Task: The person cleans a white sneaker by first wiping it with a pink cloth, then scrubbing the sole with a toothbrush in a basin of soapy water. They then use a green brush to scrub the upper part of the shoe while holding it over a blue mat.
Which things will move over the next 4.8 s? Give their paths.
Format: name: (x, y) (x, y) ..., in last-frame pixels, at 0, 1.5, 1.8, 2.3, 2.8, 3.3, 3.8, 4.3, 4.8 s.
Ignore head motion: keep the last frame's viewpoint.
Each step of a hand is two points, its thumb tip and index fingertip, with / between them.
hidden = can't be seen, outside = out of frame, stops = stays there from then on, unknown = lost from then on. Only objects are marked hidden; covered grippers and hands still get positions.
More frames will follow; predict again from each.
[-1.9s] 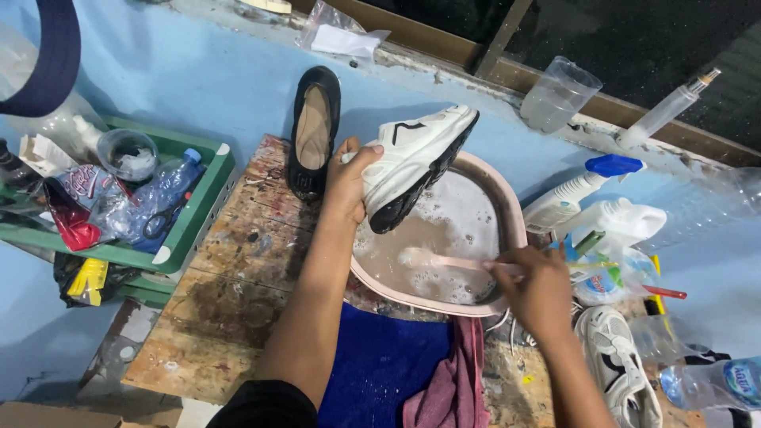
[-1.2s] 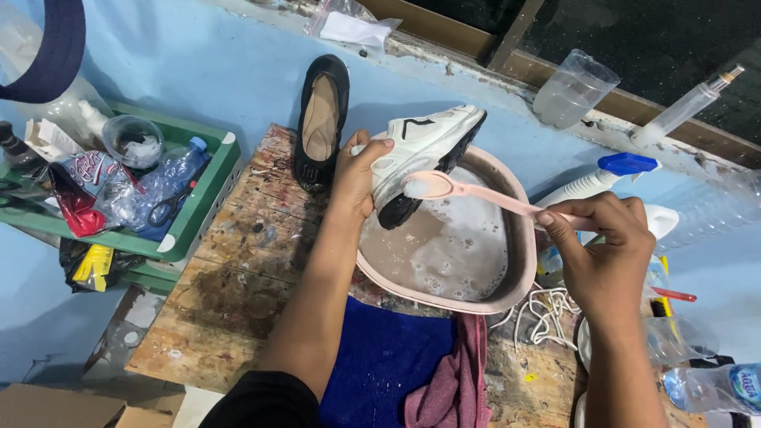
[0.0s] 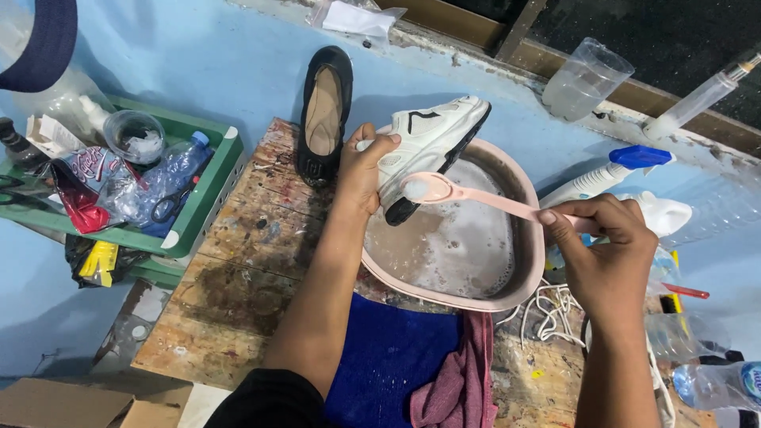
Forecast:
white sneaker with black sole: (426, 151) (429, 154) (431, 159) (440, 156) (437, 155) (459, 166) (451, 166) (458, 165) (456, 173)
pink long-handled brush: (499, 203) (703, 262) (749, 276) (632, 255) (655, 256) stops
pink cloth: (460, 384) (460, 384) (460, 384) (460, 384) (460, 384) (481, 399) (511, 424) (509, 384) (510, 374)
left hand: (396, 138)/(366, 153) (388, 141)/(366, 151) (388, 143)/(367, 155) (391, 141)/(368, 154) (385, 143)/(364, 151) (399, 150)/(395, 150) (399, 148)/(375, 160) (404, 154)/(376, 163) (402, 146)/(388, 154)
right hand: (543, 212)/(548, 215) outside outside (661, 259)/(660, 249) (518, 403)/(529, 388) (486, 412)/(491, 400) (531, 411)/(537, 405) (517, 406)/(532, 347) unknown

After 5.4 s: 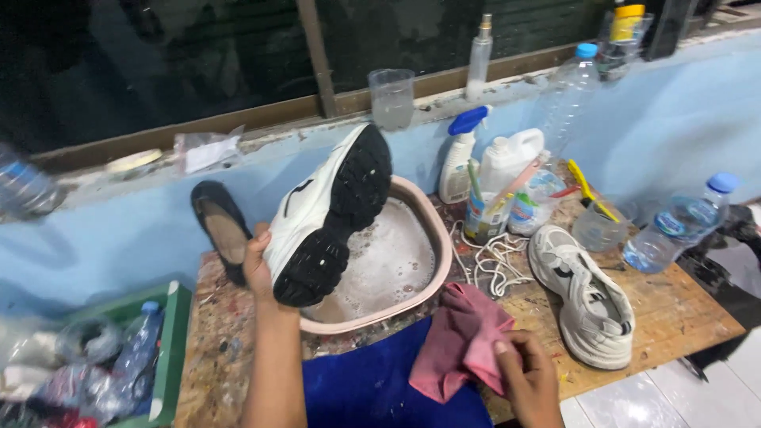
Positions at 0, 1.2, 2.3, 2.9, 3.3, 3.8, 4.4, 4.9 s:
white sneaker with black sole: (327, 214) (308, 198) (293, 207) (294, 211) (298, 204) (313, 205) (314, 199) (326, 204)
pink cloth: (461, 341) (431, 334) (456, 332) (456, 341) (465, 340) stops
left hand: (268, 236)/(268, 245) (257, 216)/(250, 229) (248, 227)/(234, 249) (245, 231)/(232, 241) (255, 228)/(242, 244) (275, 235)/(254, 262) (273, 244)/(265, 272) (281, 250)/(273, 278)

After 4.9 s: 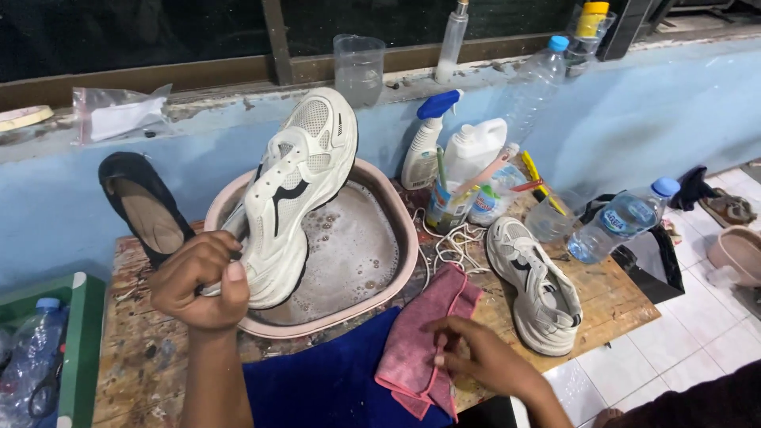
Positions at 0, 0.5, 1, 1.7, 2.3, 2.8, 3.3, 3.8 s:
white sneaker with black sole: (291, 200) (303, 207) (293, 205) (274, 202) (263, 196) (263, 199) (255, 202) (247, 205)
green long-handled brush: (441, 169) (443, 167) (461, 175) (464, 178) (476, 161) (474, 171) (498, 160) (481, 170)
left hand: (233, 258)/(222, 291) (242, 251)/(225, 293) (235, 239)/(222, 283) (217, 236)/(210, 283) (206, 227)/(199, 277) (208, 234)/(196, 273) (203, 235)/(193, 274) (200, 238)/(188, 277)
right hand: (432, 358)/(423, 333) (437, 171)/(449, 159) (465, 167)/(470, 162) (470, 159)/(478, 157) (486, 149)/(492, 150) (494, 149)/(496, 153) (521, 141)/(522, 143) (499, 153)/(513, 157)

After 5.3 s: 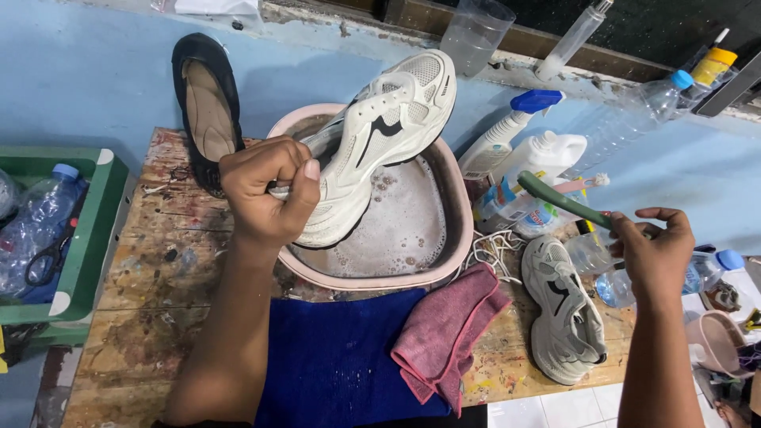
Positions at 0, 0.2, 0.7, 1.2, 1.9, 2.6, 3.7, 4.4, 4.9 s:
white sneaker with black sole: (373, 145) (373, 147) (369, 146) (368, 145) (370, 147) (369, 144) (365, 152) (358, 147) (358, 147)
green long-handled brush: (573, 206) (573, 207) (577, 202) (570, 203) (565, 211) (567, 206) (526, 194) (563, 179) (562, 187)
left hand: (315, 157)/(285, 195) (314, 159)/(286, 196) (311, 159)/(279, 197) (309, 156)/(280, 195) (307, 153)/(277, 193) (305, 152)/(274, 191) (306, 152)/(275, 204) (297, 152)/(265, 192) (298, 152)/(267, 191)
right hand: (620, 210)/(641, 215) (615, 222)/(612, 221) (601, 225)/(611, 228) (606, 229)/(612, 233) (599, 236)/(603, 243) (605, 241)/(597, 247) (550, 184)/(546, 185) (598, 170)/(603, 172) (584, 188)/(608, 192)

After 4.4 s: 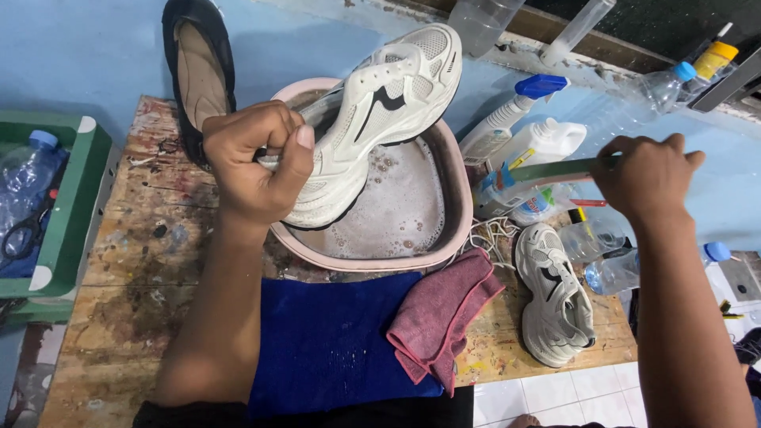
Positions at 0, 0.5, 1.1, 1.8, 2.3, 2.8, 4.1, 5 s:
white sneaker with black sole: (373, 121) (373, 121) (371, 125) (371, 125) (368, 126) (378, 132) (352, 358) (350, 364)
green long-handled brush: (564, 169) (563, 177) (574, 185) (567, 198) (562, 189) (595, 220) (513, 298) (387, 367)
left hand: (309, 124)/(273, 165) (310, 124)/(275, 164) (308, 126)/(274, 165) (308, 125)/(274, 166) (304, 124)/(272, 165) (285, 133)/(252, 173) (307, 369)/(295, 362) (282, 381)/(311, 370)
right hand: (600, 161)/(604, 163) (584, 178)/(607, 184) (604, 199)/(594, 230) (591, 224)/(564, 244) (601, 212)/(603, 230) (596, 246)/(563, 256) (519, 327)/(512, 337) (416, 372)/(417, 353)

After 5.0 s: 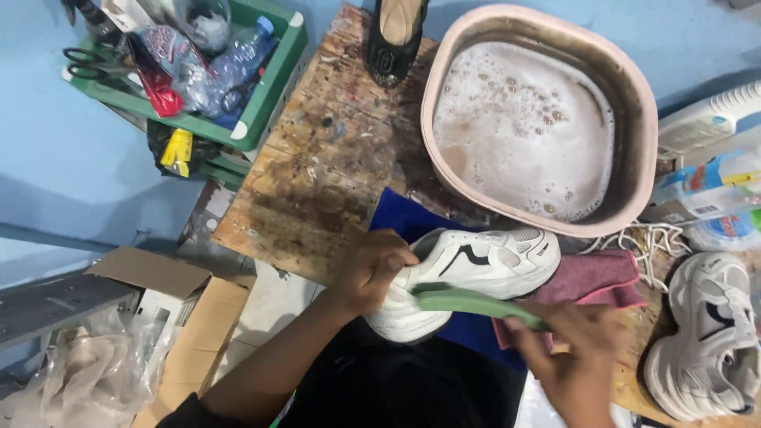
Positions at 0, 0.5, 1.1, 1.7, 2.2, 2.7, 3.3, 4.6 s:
white sneaker with black sole: (461, 276) (475, 281) (493, 290) (495, 290) (484, 286) (478, 282) (476, 296) (492, 300)
green long-handled brush: (485, 306) (461, 314) (506, 301) (532, 281) (513, 294) (461, 304) (457, 322) (480, 333)
left hand: (401, 258)/(419, 270) (406, 271)/(428, 274) (423, 299)/(434, 287) (434, 321)/(435, 288) (440, 347)/(418, 267) (436, 340)/(405, 256) (393, 292)/(399, 291) (429, 326)/(406, 303)
right hand: (514, 324)/(522, 306) (506, 322)/(514, 305) (534, 307)/(546, 289) (549, 292)/(558, 272) (534, 309)/(542, 284) (500, 315)/(509, 297) (503, 332)/(504, 313) (525, 340)/(526, 326)

